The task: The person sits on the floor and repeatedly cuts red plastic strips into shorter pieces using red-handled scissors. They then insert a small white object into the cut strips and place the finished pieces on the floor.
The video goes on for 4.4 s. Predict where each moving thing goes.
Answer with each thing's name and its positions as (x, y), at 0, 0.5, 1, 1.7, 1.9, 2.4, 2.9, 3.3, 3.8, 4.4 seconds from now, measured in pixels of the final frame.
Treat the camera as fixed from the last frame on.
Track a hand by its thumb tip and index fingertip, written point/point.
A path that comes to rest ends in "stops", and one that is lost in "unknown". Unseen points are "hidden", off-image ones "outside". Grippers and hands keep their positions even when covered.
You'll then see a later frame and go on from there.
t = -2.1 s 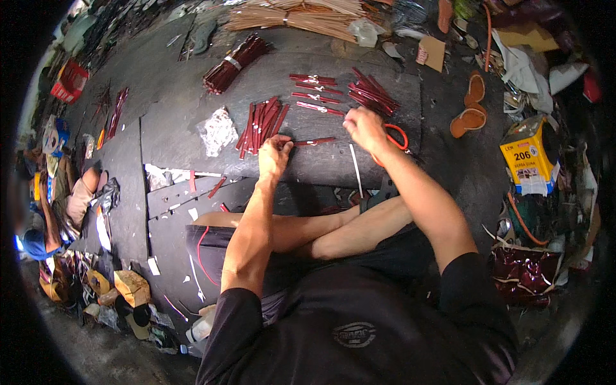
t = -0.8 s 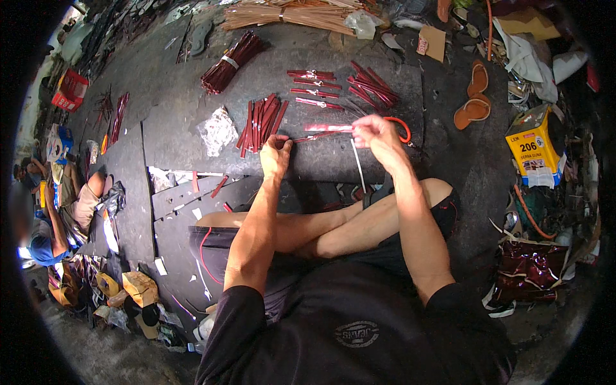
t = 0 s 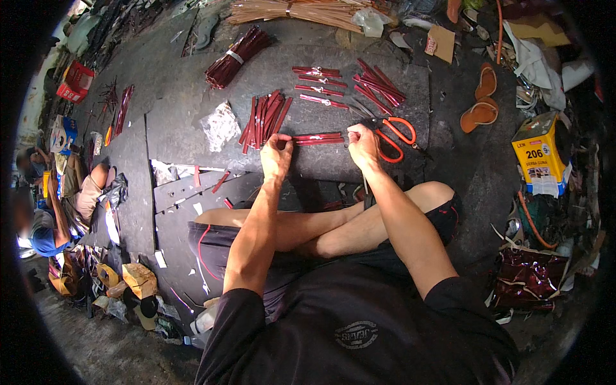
red-handled scissors: (385, 131) (385, 131) (385, 131) (385, 131) (385, 131) (380, 124) (376, 130) (370, 153) (320, 166) (314, 163)
right hand: (351, 133)/(350, 130) (345, 142)/(343, 141) (344, 133)/(343, 126) (346, 142)/(341, 134) (347, 140)/(342, 132) (380, 145)/(395, 126) (386, 144)/(396, 131) (377, 150)/(375, 160) (354, 154)/(330, 198) (347, 152)/(327, 193)

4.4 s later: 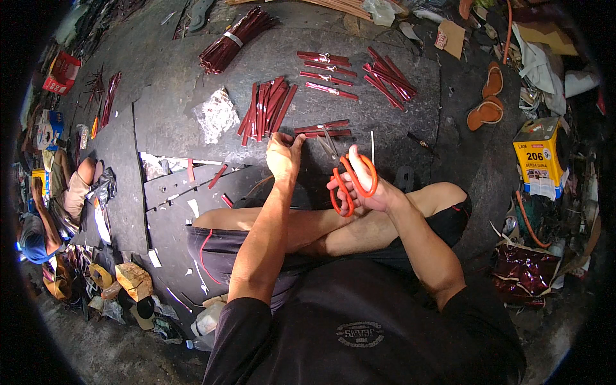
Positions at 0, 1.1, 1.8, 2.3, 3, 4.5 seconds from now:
red-handled scissors: (346, 172) (349, 152) (340, 137) (347, 153) (364, 165) (349, 140)
left hand: (303, 138)/(288, 143) (334, 146)/(353, 144) (332, 141)/(351, 139) (312, 138)/(304, 146) (313, 137)/(302, 149) (347, 149)/(357, 147)
right hand: (358, 148)/(333, 189) (348, 112)/(346, 170) (334, 98)/(346, 155) (344, 120)/(346, 176) (376, 128)/(357, 187) (345, 99)/(350, 167)

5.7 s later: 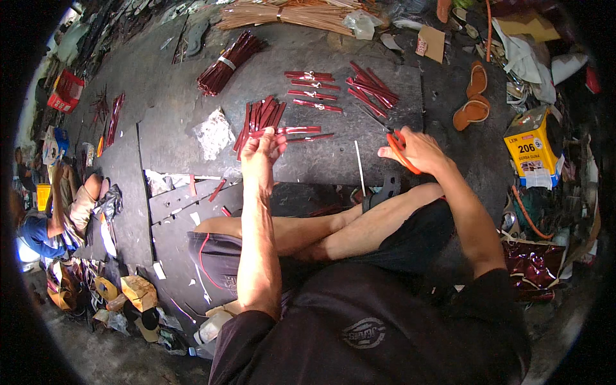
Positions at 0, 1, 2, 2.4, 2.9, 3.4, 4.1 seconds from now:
red plastic strip: (287, 131) (309, 164) hidden hidden hidden (275, 182) (306, 215)
small white buckle: hidden hidden hidden hidden (214, 127) (273, 129) (313, 190)
left hand: (269, 129)/(272, 131) (299, 159)/(302, 160) (327, 163)/(328, 158) (322, 160)/(326, 160) (329, 165)/(319, 154) (250, 146)/(270, 145) (304, 189)/(313, 187)
right hand: (383, 153)/(406, 141) (309, 130)/(312, 127) (218, 131)/(220, 129) (218, 131)/(218, 129) (213, 128)/(214, 127) (281, 134)/(275, 127) (320, 212)/(317, 179)

